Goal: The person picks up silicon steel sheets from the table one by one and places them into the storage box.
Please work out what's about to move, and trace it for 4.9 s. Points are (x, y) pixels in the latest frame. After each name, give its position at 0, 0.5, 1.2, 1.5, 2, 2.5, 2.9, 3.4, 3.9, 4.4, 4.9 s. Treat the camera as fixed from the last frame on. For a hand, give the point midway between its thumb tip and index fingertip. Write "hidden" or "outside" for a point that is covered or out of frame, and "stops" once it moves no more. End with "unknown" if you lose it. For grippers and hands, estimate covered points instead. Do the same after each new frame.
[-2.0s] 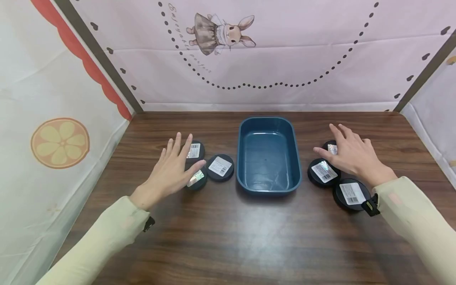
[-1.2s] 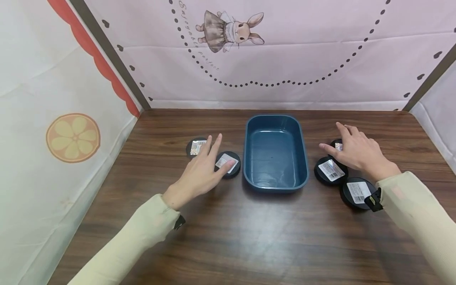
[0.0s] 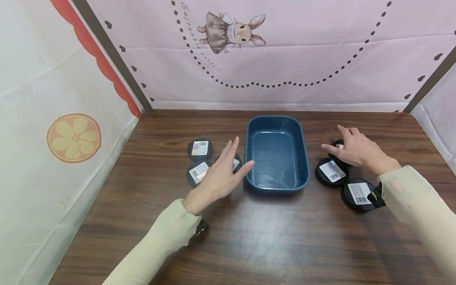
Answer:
left hand: (237, 149) (242, 153) (247, 161) (249, 164) stops
right hand: (319, 135) (322, 137) (326, 144) (327, 146) (327, 147) (327, 148) (328, 149) (328, 148) stops

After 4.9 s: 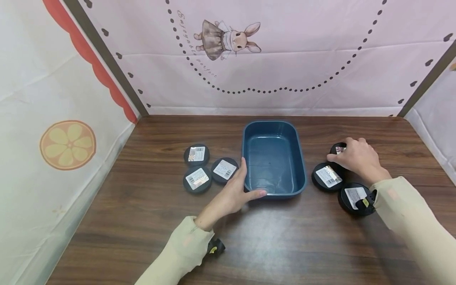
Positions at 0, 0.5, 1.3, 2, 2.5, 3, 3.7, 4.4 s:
black round disc with white label: (341, 151) (340, 152) (336, 156) (328, 156) (323, 156) (319, 155) (314, 152) (307, 152)
right hand: (327, 150) (326, 151) (319, 153) (312, 153) (306, 153) (302, 152) (296, 150) (289, 150)

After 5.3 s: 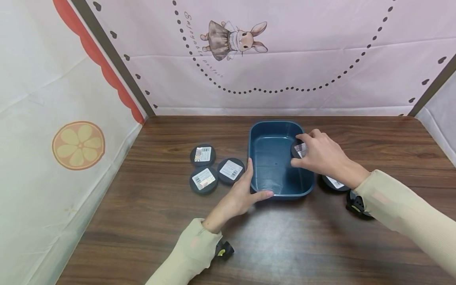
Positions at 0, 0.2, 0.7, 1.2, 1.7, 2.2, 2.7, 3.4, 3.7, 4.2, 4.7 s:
black round disc with white label: (302, 150) (300, 149) (295, 147) (290, 146) (288, 143) (285, 141) (281, 142) (279, 142) (280, 142) (278, 141) (275, 141)
right hand: (285, 148) (283, 148) (279, 147) (274, 146) (272, 143) (270, 141) (266, 143) (264, 142) (265, 143) (264, 140) (263, 139)

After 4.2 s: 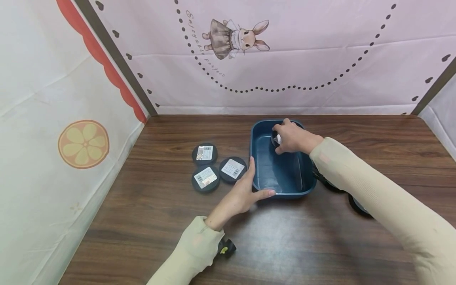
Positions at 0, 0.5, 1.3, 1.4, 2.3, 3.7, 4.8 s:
right hand: (265, 139) (264, 138) (262, 146) (262, 148) (262, 150) (261, 139) (266, 139)

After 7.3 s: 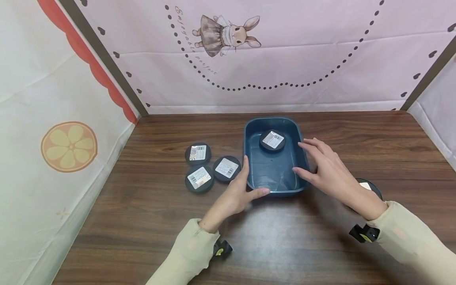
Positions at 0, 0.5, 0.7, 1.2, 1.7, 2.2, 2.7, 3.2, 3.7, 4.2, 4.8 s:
right hand: (286, 157) (290, 161) (292, 162) (296, 166) (303, 166) (307, 168) (308, 169) (308, 171) (309, 171) (309, 168) (312, 167)

